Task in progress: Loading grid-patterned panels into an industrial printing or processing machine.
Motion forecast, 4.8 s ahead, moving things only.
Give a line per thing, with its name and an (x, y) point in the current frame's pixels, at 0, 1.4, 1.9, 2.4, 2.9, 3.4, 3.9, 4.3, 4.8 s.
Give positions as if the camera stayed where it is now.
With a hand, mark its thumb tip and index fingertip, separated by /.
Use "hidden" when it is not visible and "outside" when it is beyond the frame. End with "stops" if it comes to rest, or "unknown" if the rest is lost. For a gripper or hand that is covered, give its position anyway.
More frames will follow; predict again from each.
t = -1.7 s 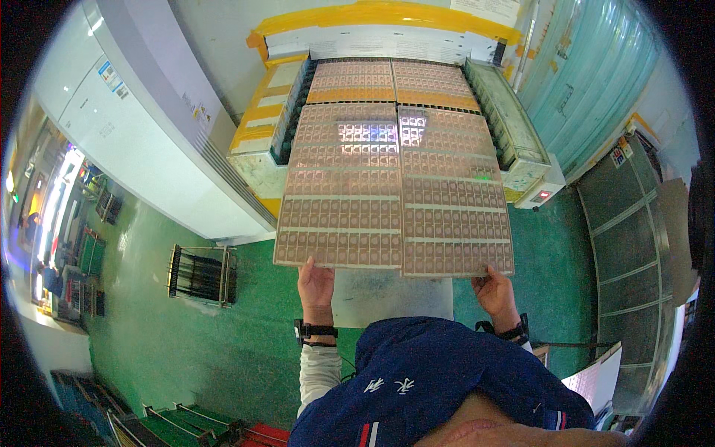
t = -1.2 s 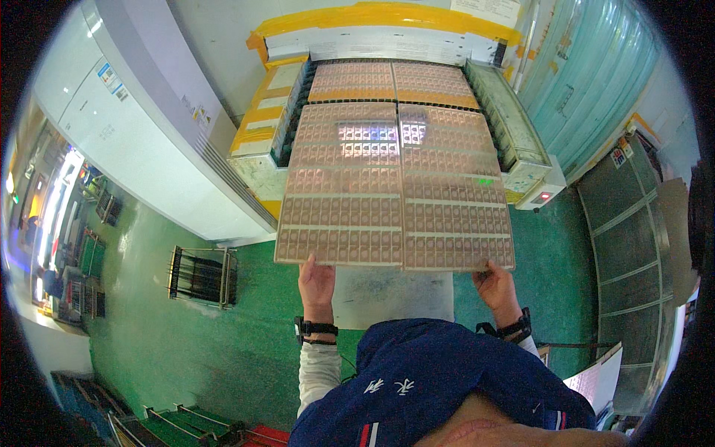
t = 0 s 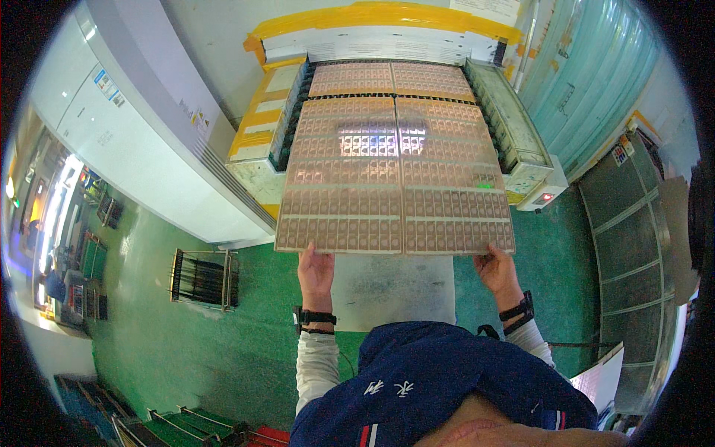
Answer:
copper grid-patterned panel: (345, 162) (344, 151) (345, 143) (350, 127) stops
copper grid-patterned panel: (451, 164) (446, 151) (449, 144) (447, 140) (447, 136) (444, 130) (455, 124) stops
left hand: (309, 246)/(311, 238) (327, 238)/(330, 229) (329, 226)/(334, 220) (331, 230)/(335, 216) (336, 261)/(338, 249) (347, 268)/(350, 258) (356, 276)/(362, 270) (381, 279)/(386, 280) (434, 288)/(438, 291)
right hand: (492, 245)/(489, 241) (482, 232)/(476, 230) (486, 218)/(479, 216) (481, 213)/(475, 212) (480, 207)/(473, 204) (477, 199)/(471, 199) (479, 243)/(474, 241) (506, 312)/(505, 305) (496, 395)/(495, 394)

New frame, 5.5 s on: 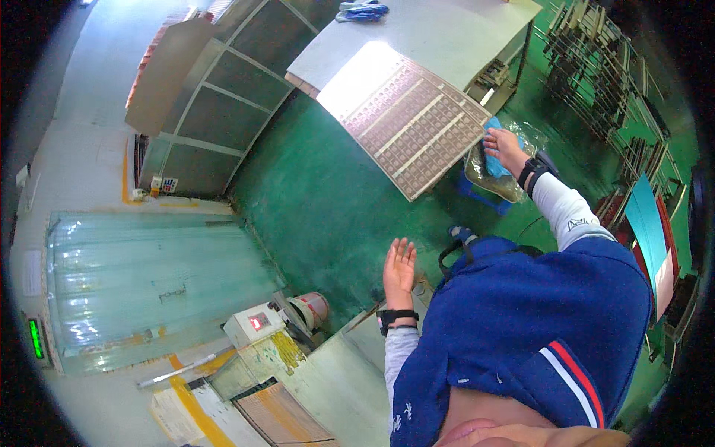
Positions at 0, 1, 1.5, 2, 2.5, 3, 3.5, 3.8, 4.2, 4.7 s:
copper grid-patterned panel: (400, 121) (407, 111) (406, 110) (405, 113) (402, 110) (404, 110) (404, 109) (407, 112) (393, 121) (387, 128)
copper grid-patterned panel: hidden (463, 103) (465, 103) (462, 102) (458, 102) (463, 102) (464, 104) (464, 106) (453, 108) (451, 113)
left hand: (392, 249)/(398, 241) (406, 191)/(409, 190) (404, 192)/(406, 190) (400, 193)/(402, 190) (401, 194)/(401, 190) (399, 193)/(399, 191) (391, 192)/(391, 187) (385, 188)/(385, 183) (364, 195)/(364, 189) (373, 200)/(373, 195)
right hand: (489, 129)/(488, 130) (490, 113)/(484, 130) (493, 115)/(488, 132) (487, 120)/(488, 126) (489, 128)/(491, 124) (495, 132)/(492, 123) (497, 130)/(493, 127) (495, 120)/(488, 121) (484, 122)/(480, 123) (477, 140)/(470, 139)

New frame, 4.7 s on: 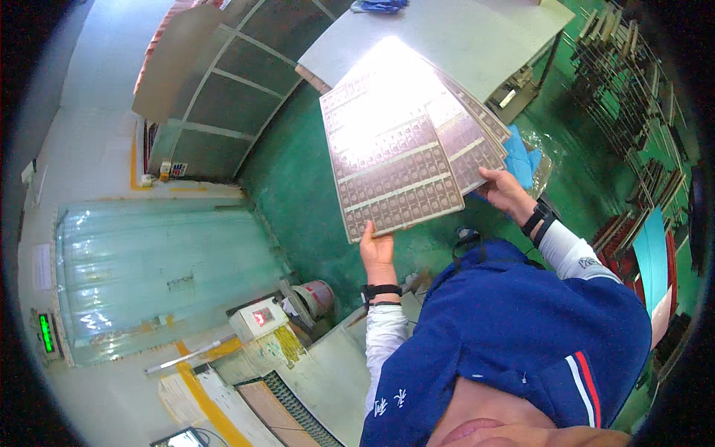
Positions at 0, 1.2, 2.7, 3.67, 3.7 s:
copper grid-patterned panel: (385, 148) (311, 398) (347, 433) stops
copper grid-patterned panel: (456, 134) (244, 295) (296, 397) (302, 400) (302, 400)
left hand: (368, 223)/(368, 217) (380, 421)/(375, 418) (403, 437)/(395, 434) stops
right hand: (481, 168)/(475, 163) (310, 247)/(305, 253) (322, 351)/(322, 351) stops

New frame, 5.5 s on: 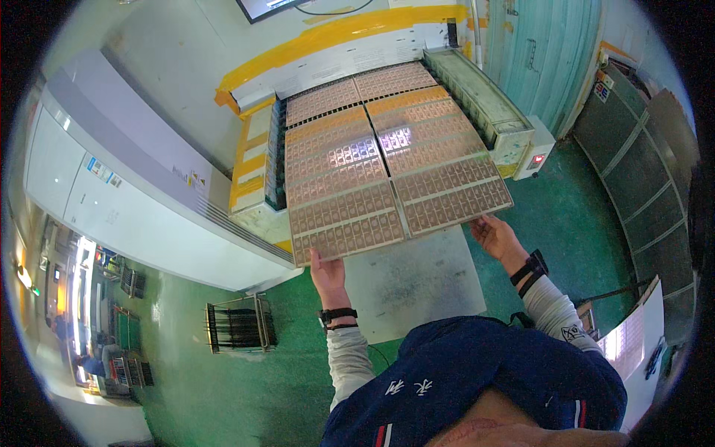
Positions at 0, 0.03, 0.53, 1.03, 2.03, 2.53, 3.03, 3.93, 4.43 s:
copper grid-patterned panel: (340, 179) (338, 178) (336, 172) (334, 167) (331, 166) (331, 168) (357, 163) stops
copper grid-patterned panel: (436, 154) (434, 153) (436, 139) stops
left hand: (309, 249)/(315, 242) (310, 248)/(316, 241) (321, 245)/(326, 241) (319, 236)/(323, 233) (314, 233)/(320, 229) (311, 233)/(316, 228) (339, 248)/(348, 240) (468, 256)/(475, 253) (550, 332)/(549, 337)
right hand: (485, 215)/(482, 216) (485, 214)/(482, 215) (480, 213)/(474, 214) (485, 233)/(477, 233) (492, 262)/(485, 261) (497, 277)/(491, 277) (513, 294)/(506, 292) (582, 358)/(580, 356) (565, 436)/(568, 431)

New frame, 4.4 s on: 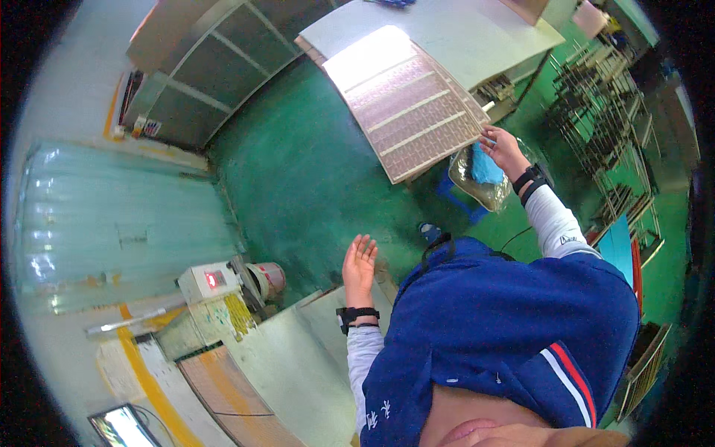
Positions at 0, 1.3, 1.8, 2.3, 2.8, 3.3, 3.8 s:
copper grid-patterned panel: (402, 103) (403, 105) (406, 101) (392, 96) (309, 151) (346, 336) (398, 387)
copper grid-patterned panel: (469, 103) (469, 111) (474, 96) (459, 61) (348, 27) (312, 209) (328, 301)
left hand: (352, 246)/(360, 237) (379, 180)/(376, 180) (385, 181)/(381, 182) (379, 180)/(374, 172) (431, 252)/(410, 245) (493, 361)/(481, 352) (502, 384)/(490, 389)
right hand: (490, 133)/(484, 126) (485, 129)/(481, 130) (489, 131)/(484, 132) (487, 109)/(473, 114) (459, 70)/(432, 78) (450, 185)/(454, 188) (416, 242)/(407, 246)

